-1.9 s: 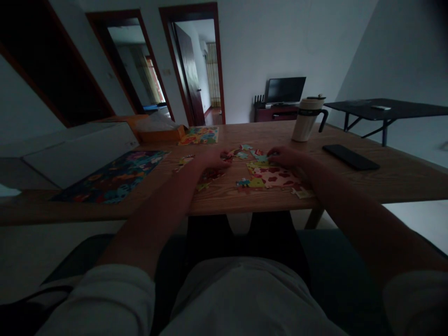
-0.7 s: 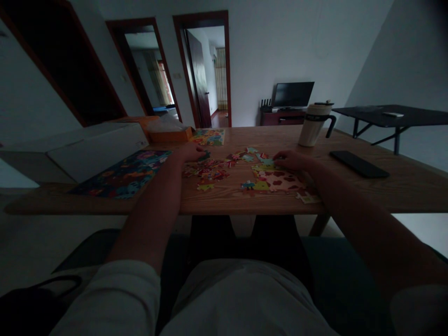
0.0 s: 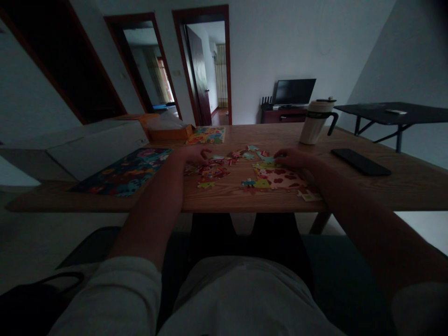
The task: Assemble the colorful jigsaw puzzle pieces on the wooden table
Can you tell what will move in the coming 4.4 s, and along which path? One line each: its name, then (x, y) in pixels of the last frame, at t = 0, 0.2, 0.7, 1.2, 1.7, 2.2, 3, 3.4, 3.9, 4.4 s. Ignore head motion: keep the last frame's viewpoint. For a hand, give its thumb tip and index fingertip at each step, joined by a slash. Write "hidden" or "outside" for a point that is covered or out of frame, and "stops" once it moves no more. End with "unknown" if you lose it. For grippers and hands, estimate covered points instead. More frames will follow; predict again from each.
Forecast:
red and white puzzle piece: hidden hidden hidden hidden (225, 150) (208, 143) (198, 135) (199, 137) (197, 157) hidden
left hand: (208, 167)/(211, 153) (210, 165)/(211, 152) (210, 146)/(209, 134) (231, 150)/(235, 142) (232, 154)/(230, 151) (207, 138)/(208, 132) (198, 132)/(194, 132) (200, 134)/(197, 134) (200, 160)/(196, 152) (203, 159)/(203, 152)

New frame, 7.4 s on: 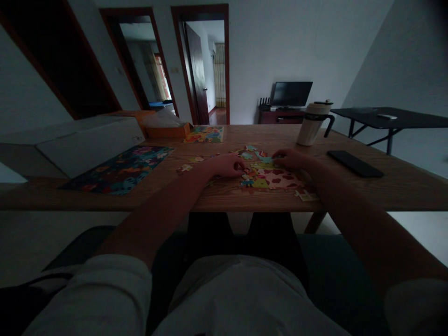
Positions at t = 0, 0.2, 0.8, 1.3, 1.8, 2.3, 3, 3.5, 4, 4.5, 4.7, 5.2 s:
dark red patterned puzzle piece: hidden hidden hidden hidden (229, 155) (229, 155) (228, 152) (240, 157) (242, 161) (229, 150) (217, 146) (208, 146)
left hand: (241, 175)/(246, 171) (243, 178)/(254, 173) (248, 178)/(243, 175) (250, 178)/(254, 177) (216, 152)/(216, 147) (221, 160)/(222, 153) (218, 151)/(225, 151) (236, 160)/(241, 156) (238, 159)/(242, 154) (226, 147)/(228, 141) (214, 142)/(214, 140) (203, 141)/(203, 139)

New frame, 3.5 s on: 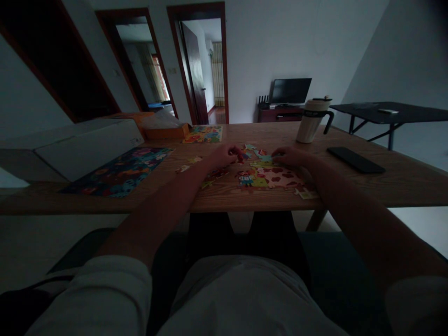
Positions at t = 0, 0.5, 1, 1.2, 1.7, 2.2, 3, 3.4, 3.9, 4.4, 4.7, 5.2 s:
dark red patterned puzzle piece: (239, 156) (242, 160) (228, 149) (216, 146) (207, 146) (206, 156) hidden hidden hidden hidden hidden hidden
left hand: (236, 159)/(240, 155) (237, 159)/(241, 153) (225, 146)/(227, 141) (212, 142)/(213, 140) (202, 142)/(202, 139) (204, 155)/(205, 153) (204, 145)/(206, 143) (196, 158)/(195, 157) (204, 162)/(205, 154) (205, 162)/(205, 157) (208, 162)/(209, 158) (214, 168)/(209, 162)

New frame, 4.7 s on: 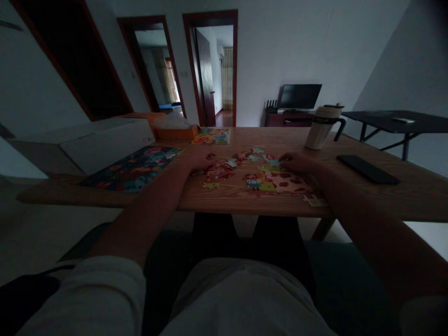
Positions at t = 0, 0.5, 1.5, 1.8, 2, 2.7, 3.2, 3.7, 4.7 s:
red puzzle piece with white stripe: hidden (213, 166) (213, 148) (213, 148) (214, 149) (216, 158) hidden hidden hidden
red and green puzzle piece: hidden hidden hidden hidden hidden hidden (237, 157) (234, 147) (251, 170)
left hand: (216, 163)/(216, 159) (221, 169)/(217, 164) (207, 150)/(208, 144) (207, 149)/(208, 144) (208, 150)/(209, 145) (220, 158)/(219, 156) (236, 163)/(238, 161) (232, 152)/(236, 146) (249, 173)/(254, 173)

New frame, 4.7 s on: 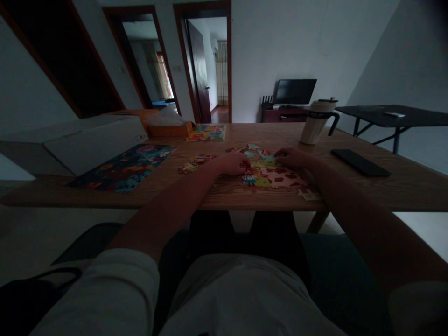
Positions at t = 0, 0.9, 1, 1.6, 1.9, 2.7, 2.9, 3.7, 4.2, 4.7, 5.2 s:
left hand: (245, 170)/(250, 169) (240, 176)/(240, 168) (241, 178)/(243, 169) (241, 178)/(245, 170) (222, 149)/(222, 145) (207, 164)/(209, 151) (210, 162)/(211, 150) (223, 167)/(226, 156) (219, 162)/(224, 155) (254, 149)/(257, 144) unknown

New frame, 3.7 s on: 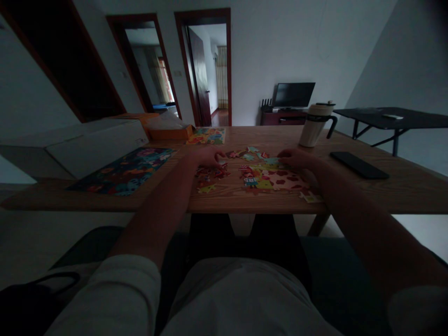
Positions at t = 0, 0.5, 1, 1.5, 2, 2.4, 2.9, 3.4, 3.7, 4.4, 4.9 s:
light blue and green puzzle piece: (253, 149) (253, 149) (253, 149) (251, 145) (249, 139) (247, 157) (245, 155) (243, 159) stops
left hand: (223, 170)/(226, 158) (219, 165)/(224, 158) (254, 152)/(257, 147) unknown

